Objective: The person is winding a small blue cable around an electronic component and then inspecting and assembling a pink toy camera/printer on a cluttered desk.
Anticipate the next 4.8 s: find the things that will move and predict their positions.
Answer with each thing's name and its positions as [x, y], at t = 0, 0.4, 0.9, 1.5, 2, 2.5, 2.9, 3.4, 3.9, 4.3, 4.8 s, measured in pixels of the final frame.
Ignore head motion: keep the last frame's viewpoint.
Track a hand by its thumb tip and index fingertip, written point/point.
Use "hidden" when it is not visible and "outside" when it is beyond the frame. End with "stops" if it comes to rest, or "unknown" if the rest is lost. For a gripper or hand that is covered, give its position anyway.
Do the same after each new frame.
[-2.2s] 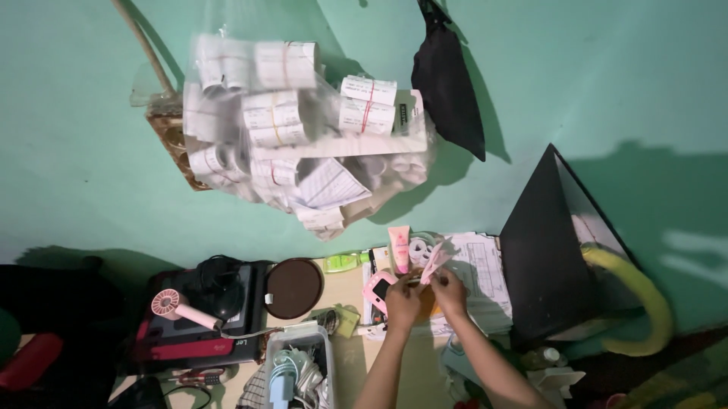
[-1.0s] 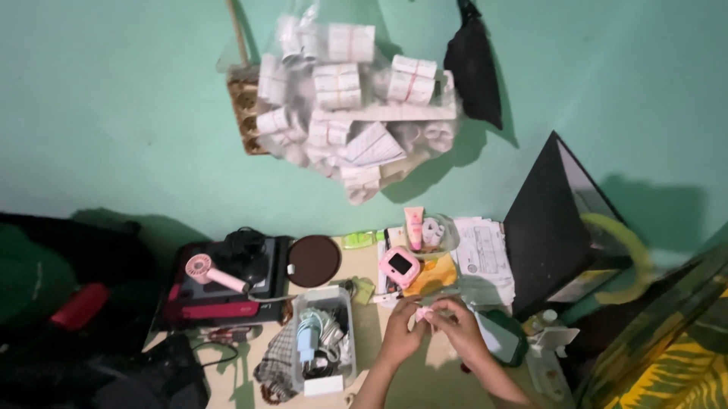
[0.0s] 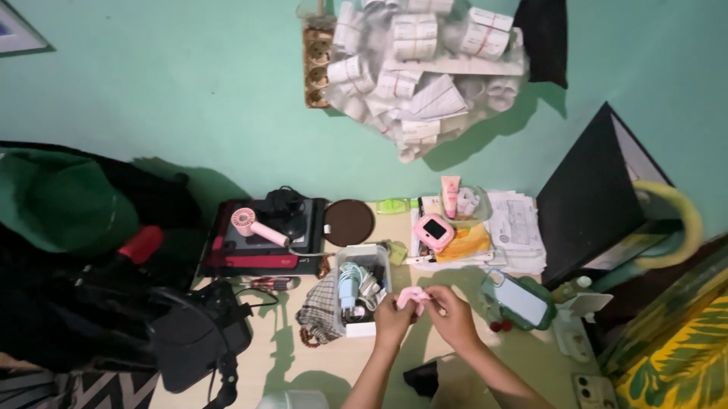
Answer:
pink lanyard strap: [413, 298] [377, 283] [378, 272] [383, 271] [538, 200] stops
clear plastic box of chargers and cables: [363, 290] [363, 290] [363, 290] [362, 293] [363, 293] [366, 291] [383, 296] [429, 282] [485, 261] [514, 244] [535, 217]
left hand: [412, 301]/[408, 308] [371, 289]/[378, 297] [363, 283]/[371, 274] [336, 286]/[333, 275] [338, 318]/[339, 291] [340, 325]/[341, 292] [360, 330]/[357, 300] [405, 316]/[398, 288] [461, 291]/[454, 262] [492, 269]/[484, 245] [514, 239]/[507, 218]
right hand: [424, 301]/[425, 292] [385, 302]/[376, 290] [376, 279]/[369, 274] [376, 279]/[370, 271] [379, 309]/[387, 306] [384, 311]/[389, 299] [405, 320]/[411, 304] [455, 311]/[462, 296] [517, 292]/[514, 284] [541, 281]/[534, 279] [551, 248]/[549, 247]

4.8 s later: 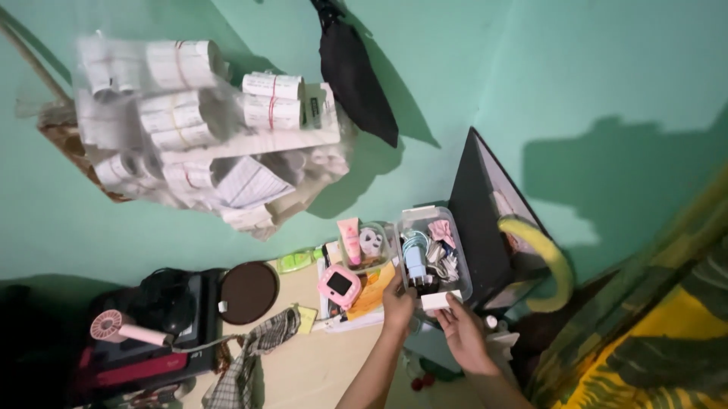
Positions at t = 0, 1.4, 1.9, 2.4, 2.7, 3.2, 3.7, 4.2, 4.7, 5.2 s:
pink toy camera: [339, 285] [339, 285] [339, 285] [339, 285] [341, 286] [340, 287] [321, 317] [285, 367] outside outside
checkered cloth: [248, 365] [248, 365] [248, 365] [248, 365] [248, 365] [248, 365] [248, 365] [248, 365] [248, 365] [271, 367]
left hand: [411, 291]/[403, 265] [413, 273]/[406, 254] [383, 302]/[382, 295] [333, 322]/[331, 306] [330, 299]/[312, 289] [329, 302]/[320, 282] [303, 329]/[289, 313] [258, 384]/[257, 367] outside outside
right hand: [449, 296]/[448, 293] [441, 282]/[440, 278] [416, 308]/[415, 302] [374, 301]/[375, 294] [356, 295]/[359, 290] [347, 293]/[350, 287] [325, 326]/[334, 314] [291, 365]/[293, 347] outside/[255, 396] [245, 400]/[249, 396]

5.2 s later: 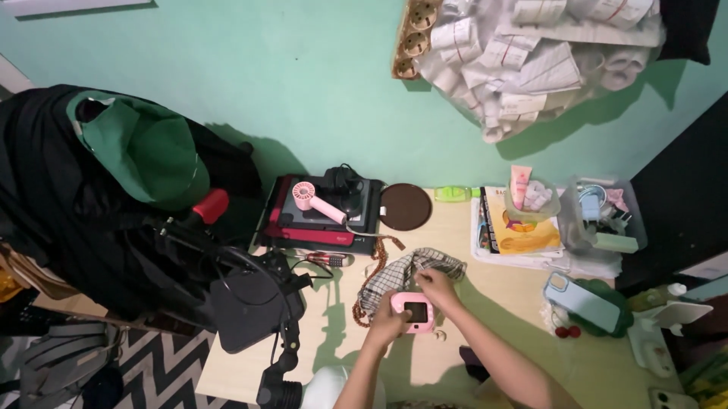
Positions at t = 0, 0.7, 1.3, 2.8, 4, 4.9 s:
pink toy camera: [413, 312] [408, 306] [410, 279] [441, 270] [444, 276] [446, 278]
checkered cloth: [400, 277] [405, 271] [468, 251] [450, 290] [459, 317] [464, 329]
left hand: [407, 313]/[398, 292] [403, 308]/[393, 286] [401, 281]/[392, 262] [401, 265]/[415, 250] [408, 269]/[423, 255] [410, 271]/[423, 257]
right hand: [416, 275]/[414, 276] [417, 264]/[415, 264] [512, 240]/[505, 243] [455, 298]/[433, 281] [472, 288]/[456, 265] [475, 287]/[460, 262]

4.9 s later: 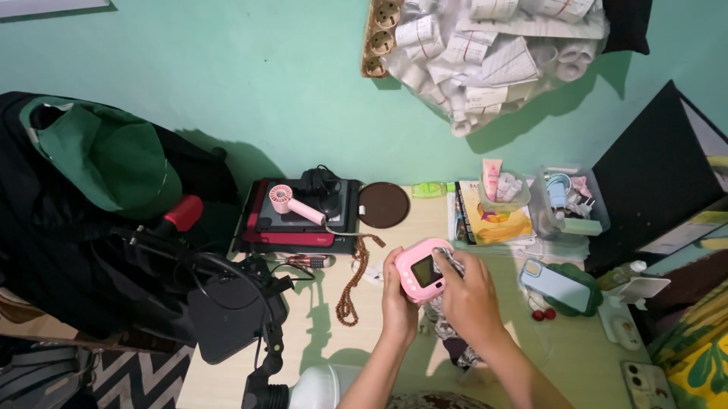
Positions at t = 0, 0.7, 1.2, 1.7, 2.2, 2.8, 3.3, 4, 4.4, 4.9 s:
pink toy camera: [425, 270] [422, 273] [424, 265] [422, 266] [413, 252] [415, 247] [414, 249] [415, 254] [417, 256] [420, 258]
checkered cloth: [446, 320] [437, 320] [423, 269] [439, 307] [447, 297] [422, 285] [413, 279] [446, 274] [440, 283] [447, 279]
left hand: [389, 266]/[402, 251] [392, 267]/[403, 252] [391, 264]/[402, 249] [386, 263]/[396, 247] [376, 256]/[384, 238] [380, 254]/[381, 234] [374, 258]/[386, 241] [398, 255]/[419, 246] [397, 256]/[421, 249] [412, 260]/[429, 245]
right hand: [453, 276]/[437, 253] [441, 271]/[427, 250] [427, 282]/[411, 263] [458, 265]/[441, 242] [453, 277]/[438, 255] [421, 291]/[404, 276] [413, 287]/[398, 273] [444, 276]/[432, 262] [429, 285]/[421, 273] [443, 284]/[430, 271]

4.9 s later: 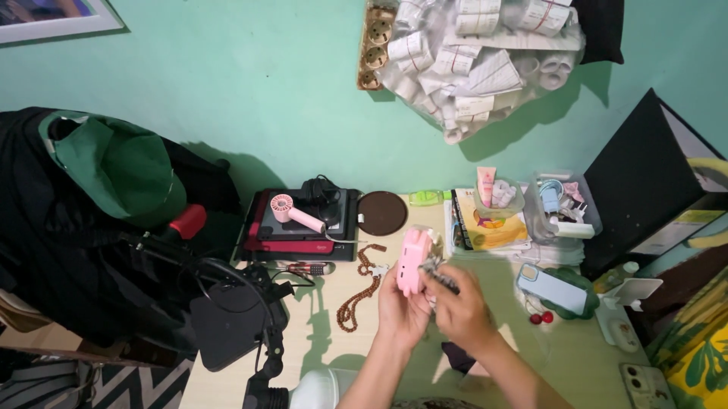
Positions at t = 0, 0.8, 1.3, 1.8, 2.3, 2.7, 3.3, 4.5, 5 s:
pink toy camera: [414, 261] [418, 262] [415, 262] [418, 268] [411, 262] [427, 276] [433, 280] [447, 297] [412, 268]
checkered cloth: [440, 282] [443, 261] [439, 284] [453, 289] [438, 315] [456, 309] [460, 319] [437, 316] [437, 316]
left hand: [407, 263]/[423, 249] [396, 259]/[431, 255] [390, 260]/[427, 255] [392, 262]/[432, 258] [384, 259]/[428, 256] [403, 271]/[434, 276] [408, 286]/[422, 309] [431, 302]/[442, 296] [409, 274]/[405, 270]
right hand: [437, 286]/[424, 273] [439, 273]/[426, 258] [444, 295]/[425, 289] [458, 273]/[439, 256] [449, 305]/[427, 292] [472, 277]/[459, 259] [471, 263]/[458, 243] [441, 282]/[421, 277] [447, 303]/[440, 287]

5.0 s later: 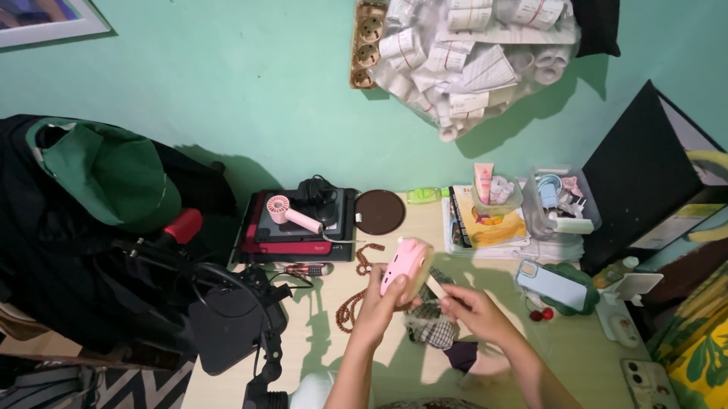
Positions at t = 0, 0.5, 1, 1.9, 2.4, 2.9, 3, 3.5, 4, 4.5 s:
pink toy camera: [407, 270] [402, 264] [428, 278] [453, 330] [440, 305] [444, 284] [448, 279] [476, 268] [509, 250] [511, 216]
beige strip of tape: [436, 287] [453, 296] [470, 302] [461, 325] [447, 305] [451, 280] [454, 274] [481, 262] [514, 246] [516, 214]
left hand: [405, 277]/[401, 272] [416, 280]/[380, 255] [435, 302]/[415, 263] [449, 361]/[456, 308] [443, 339]/[433, 289] [458, 309]/[431, 275] [461, 304]/[431, 270] [486, 288]/[468, 259] [514, 271]/[488, 228] [508, 232]/[492, 214]
right hand: [445, 304]/[438, 287] [459, 314]/[451, 285] [468, 305]/[459, 294] [457, 291]/[454, 290] [472, 280]/[443, 281] [463, 289]/[448, 275] [474, 289]/[454, 275] [488, 279]/[476, 274] [516, 260]/[511, 259] [514, 220]/[514, 230]

